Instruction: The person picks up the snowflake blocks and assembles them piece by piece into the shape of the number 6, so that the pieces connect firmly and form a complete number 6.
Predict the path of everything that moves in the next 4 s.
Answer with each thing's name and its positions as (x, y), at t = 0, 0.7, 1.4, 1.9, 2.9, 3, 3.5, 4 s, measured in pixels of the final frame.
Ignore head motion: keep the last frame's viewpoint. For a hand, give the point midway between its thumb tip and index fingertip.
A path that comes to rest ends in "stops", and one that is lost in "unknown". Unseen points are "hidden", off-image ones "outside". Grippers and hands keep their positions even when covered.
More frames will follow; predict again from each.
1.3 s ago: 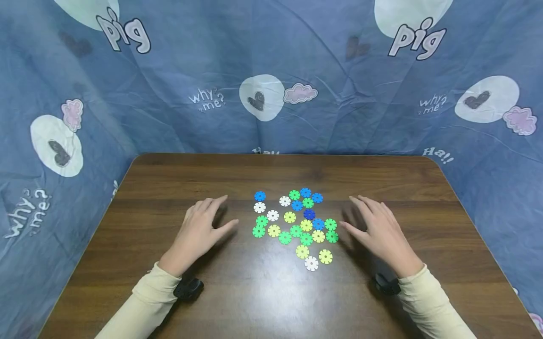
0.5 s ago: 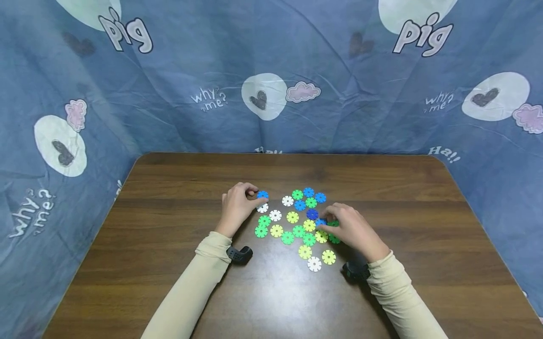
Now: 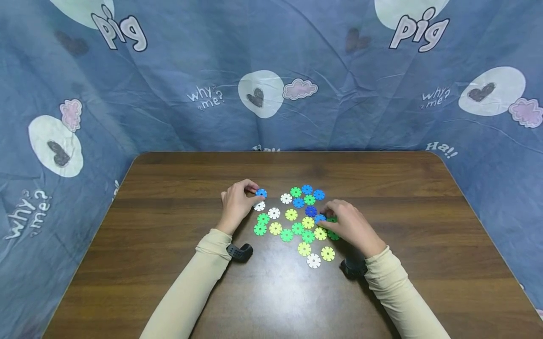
blue snowflake block: (261, 193) (248, 188) (239, 191) (247, 190) (280, 211) (280, 211) (282, 214) (285, 208)
blue snowflake block: (320, 218) (318, 216) (318, 213) (317, 211) (293, 210) (292, 210) (291, 213) (296, 207)
left hand: (255, 193) (244, 187) (232, 189) (240, 187) (272, 206) (272, 207) (274, 209) (274, 203)
right hand: (310, 220) (310, 217) (313, 213) (310, 212) (289, 215) (289, 216) (288, 217) (291, 212)

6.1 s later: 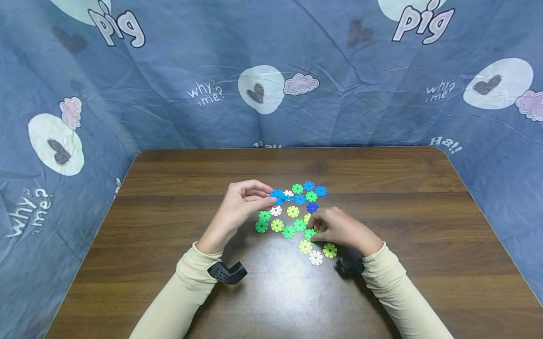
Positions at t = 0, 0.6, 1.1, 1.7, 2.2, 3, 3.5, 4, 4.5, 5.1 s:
blue snowflake block: (288, 199) (288, 198) (290, 200) (292, 202) (293, 202) (293, 205) (293, 206) (289, 210) (291, 203) (287, 199)
green snowflake block: (311, 234) (304, 220) (308, 201) (307, 204) (307, 204) (306, 207) (303, 208) (297, 217) (297, 211) (293, 209)
left hand: (266, 197) (266, 196) (268, 197) (270, 200) (271, 201) (272, 204) (272, 203) (272, 195) (281, 209) (280, 209)
right hand: (302, 236) (298, 219) (303, 202) (300, 203) (300, 203) (298, 206) (296, 206) (293, 214) stops

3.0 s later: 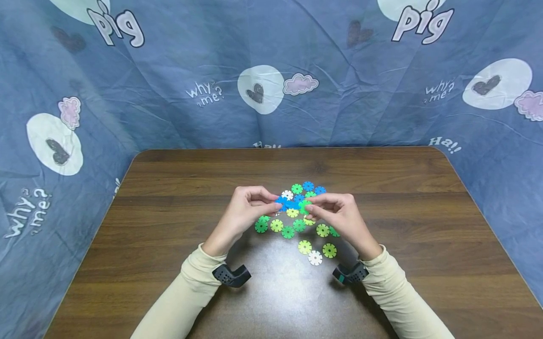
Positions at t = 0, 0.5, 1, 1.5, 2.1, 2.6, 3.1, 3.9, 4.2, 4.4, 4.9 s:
blue snowflake block: (283, 204) (282, 204) (282, 202) (286, 192) (281, 189) (275, 184) (274, 182) (275, 184) stops
blue snowflake block: (293, 205) (292, 206) (289, 210) (291, 203) (287, 199) (281, 195) (279, 193) (280, 194) (281, 194) (282, 196) (283, 198)
green snowflake block: (305, 207) (302, 208) (297, 217) (297, 211) (293, 209) (287, 203) (285, 202) (286, 202) (287, 203) (289, 204) (290, 206)
yellow snowflake block: (322, 230) (322, 230) (322, 230) (322, 230) (322, 230) (322, 230) (322, 233) (308, 206) (302, 207) (302, 208) (299, 211)
right hand: (298, 206) (295, 206) (293, 214) (294, 211) (294, 212) (311, 228) (314, 233) (300, 207) (294, 210) stops

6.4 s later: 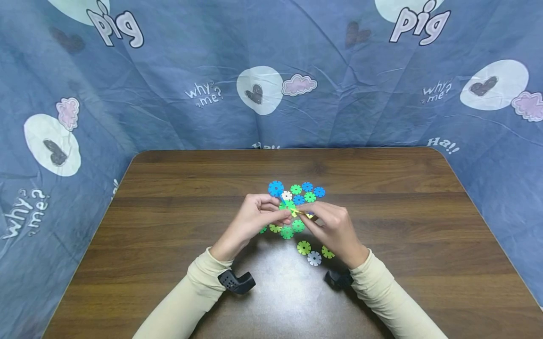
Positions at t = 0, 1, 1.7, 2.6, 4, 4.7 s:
green snowflake block: (287, 208) (281, 200) (280, 199) (282, 200) stops
yellow snowflake block: (298, 212) (292, 204) (290, 202) (292, 204) stops

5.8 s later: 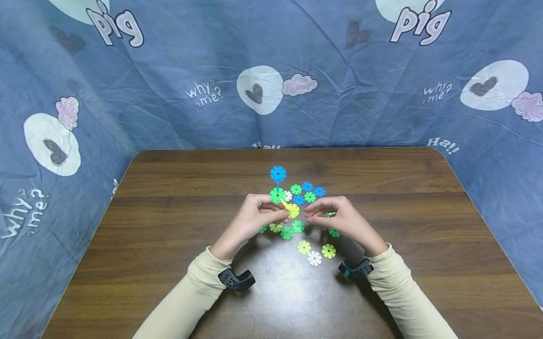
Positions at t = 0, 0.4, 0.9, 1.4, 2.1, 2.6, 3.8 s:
green snowflake block: (333, 233) (333, 233) (337, 231) (336, 231) (305, 205) (301, 207) (297, 210)
right hand: (298, 217) (316, 228) (326, 231) (326, 230) (299, 208) (294, 210) (292, 208)

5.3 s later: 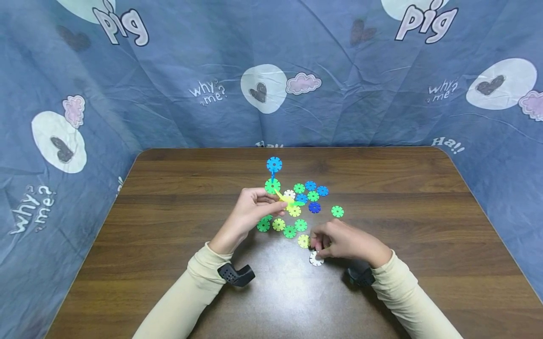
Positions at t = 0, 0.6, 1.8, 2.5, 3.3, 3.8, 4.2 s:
white snowflake block: (316, 258) (310, 209) (313, 203) (308, 206) stops
right hand: (308, 253) (305, 208) (306, 201) (302, 204) stops

